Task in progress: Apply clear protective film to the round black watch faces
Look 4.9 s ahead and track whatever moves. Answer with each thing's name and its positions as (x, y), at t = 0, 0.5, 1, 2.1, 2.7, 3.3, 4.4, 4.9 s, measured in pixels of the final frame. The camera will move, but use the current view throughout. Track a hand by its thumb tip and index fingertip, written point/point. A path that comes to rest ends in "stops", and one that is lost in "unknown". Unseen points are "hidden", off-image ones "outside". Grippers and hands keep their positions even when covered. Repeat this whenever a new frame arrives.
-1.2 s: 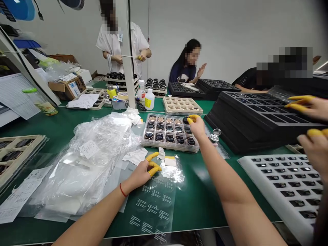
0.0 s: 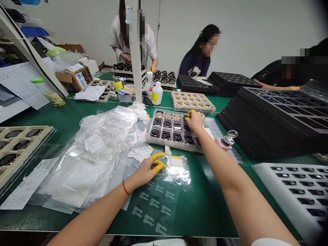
round black watch face: (187, 118) (162, 163) (162, 166) (159, 160) (159, 161) (157, 158) (156, 159) (162, 162)
clear printed film sheet: (156, 200) (156, 200) (156, 200) (156, 200) (156, 200) (156, 200) (173, 200) (176, 202)
small white wipe: (168, 151) (168, 151) (168, 151) (161, 164) (156, 164) (169, 161) (164, 156) (164, 156)
left hand: (164, 165)/(165, 155) (167, 173)/(167, 155) (166, 175)/(167, 160) (163, 169)/(163, 155) (163, 170)/(165, 158) (163, 164)/(159, 151) (162, 165)/(162, 158) (166, 170)/(165, 157)
right hand: (186, 118)/(186, 115) (169, 166)/(160, 165) (180, 164)/(177, 163) (162, 165)/(158, 165) (160, 165)/(156, 165) (168, 161)/(165, 154) (166, 169)/(165, 165) (173, 159)/(174, 161)

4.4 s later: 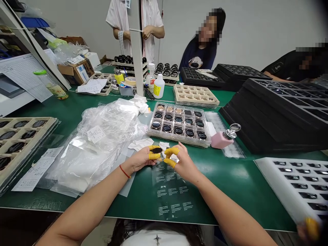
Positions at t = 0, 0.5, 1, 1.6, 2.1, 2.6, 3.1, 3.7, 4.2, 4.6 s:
round black watch face: (156, 150) (161, 153) (163, 157) (164, 157) (164, 157) (163, 157) (160, 152) stops
clear printed film sheet: (171, 186) (173, 188) (177, 191) (177, 191) (178, 191) (178, 191) (176, 195) stops
white and yellow scraper card: (175, 154) (175, 154) hidden hidden hidden hidden (176, 155) (174, 145) (168, 148) (176, 150)
left hand: (161, 155)/(162, 150) (166, 160)/(165, 148) (168, 165)/(169, 152) (169, 165)/(169, 152) (168, 165)/(169, 152) (168, 165)/(169, 152) (165, 159)/(164, 147) (166, 160)/(164, 147) (167, 163)/(167, 149) (166, 161)/(165, 148)
right hand: (166, 159)/(165, 156) (173, 149)/(174, 151) (167, 153)/(166, 154) (167, 152)/(167, 154) (168, 153)/(167, 154) (168, 153)/(167, 154) (180, 154)/(177, 148) (175, 148)/(174, 146) (169, 150)/(165, 148) (178, 145)/(176, 144)

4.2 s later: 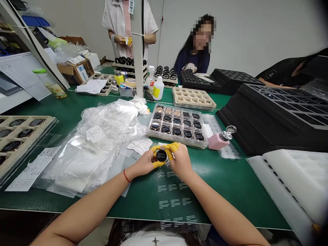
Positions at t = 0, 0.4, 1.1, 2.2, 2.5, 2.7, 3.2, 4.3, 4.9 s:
round black watch face: (161, 155) (160, 153) (187, 111) (187, 114) stops
round black watch face: (177, 113) (177, 113) (177, 113) (169, 133) (163, 144) (157, 154) (160, 158) (160, 153) (160, 155)
small white wipe: (163, 146) (163, 146) (163, 146) (163, 146) (163, 146) (163, 146) (163, 146) (156, 159) (161, 150)
white and yellow scraper card: (167, 148) (175, 150) stops
left hand: (166, 163)/(166, 149) (165, 161)/(164, 148) (163, 165)/(169, 152) (159, 154)/(161, 147) (162, 160)/(162, 146) (164, 161)/(165, 148) (166, 168)/(170, 151) (164, 165)/(166, 152) (165, 161)/(164, 149)
right hand: (168, 150)/(164, 149) (177, 145)/(175, 145) (190, 109)/(189, 108) (168, 132)/(167, 133) (165, 145)/(164, 142) (162, 156)/(156, 153) (162, 157)/(161, 158) (162, 159)/(159, 160) (163, 155)/(159, 154)

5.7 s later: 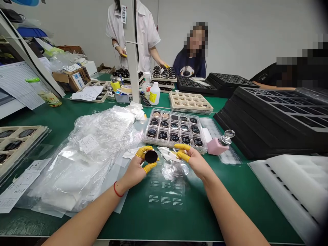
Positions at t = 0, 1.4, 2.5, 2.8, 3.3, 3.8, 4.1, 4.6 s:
round black watch face: (151, 156) (146, 153) (161, 169) stops
clear printed film sheet: (167, 184) (163, 178) (165, 200) stops
left hand: (156, 163)/(152, 150) (152, 159)/(147, 145) (166, 178)/(166, 161) stops
right hand: (177, 153)/(173, 147) (178, 152)/(176, 151) (165, 164)/(166, 167) stops

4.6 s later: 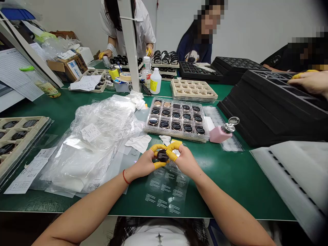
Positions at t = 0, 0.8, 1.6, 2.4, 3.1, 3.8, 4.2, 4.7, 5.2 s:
round black watch face: (162, 156) (162, 156) (160, 152) (162, 153) (176, 103) stops
round black watch face: (167, 105) (167, 105) (167, 105) (167, 105) (167, 105) (161, 115) (160, 155) (161, 156) (161, 159)
clear printed film sheet: (167, 183) (166, 183) (160, 185) (157, 192) (157, 192) (157, 192) (157, 192) (157, 192) (162, 196)
left hand: (168, 164)/(168, 150) (168, 163)/(167, 149) (165, 160)/(164, 146) (166, 162)/(166, 147) (160, 155)/(163, 144) (159, 148)/(159, 139) (166, 162)/(167, 143) (164, 166)/(170, 153) (166, 171)/(170, 152)

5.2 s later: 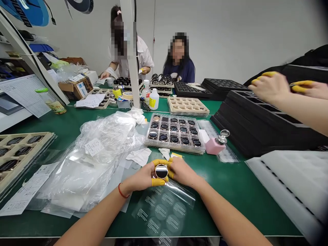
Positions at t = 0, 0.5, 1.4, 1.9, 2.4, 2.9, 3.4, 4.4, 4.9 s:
round black watch face: (161, 171) (160, 164) (161, 163) (157, 159) (162, 167) (163, 167) (162, 167) (163, 167) (161, 165)
clear printed film sheet: (164, 208) (163, 198) (163, 198) (167, 186) (166, 196) (166, 197) (165, 197) (165, 196) (162, 202)
left hand: (167, 183)/(170, 164) (165, 173)/(164, 160) (165, 170)/(163, 157) (162, 165)/(158, 153) (168, 175)/(167, 160) (168, 175)/(167, 161) (168, 176)/(167, 161) (168, 175)/(167, 161) (167, 173)/(165, 160)
right hand: (172, 165)/(173, 169) (167, 159)/(166, 159) (171, 153)/(168, 150) (173, 161)/(173, 162) (166, 162)/(166, 165) (167, 163)/(166, 165) (167, 163)/(166, 165) (168, 160)/(166, 161) (178, 160)/(179, 160)

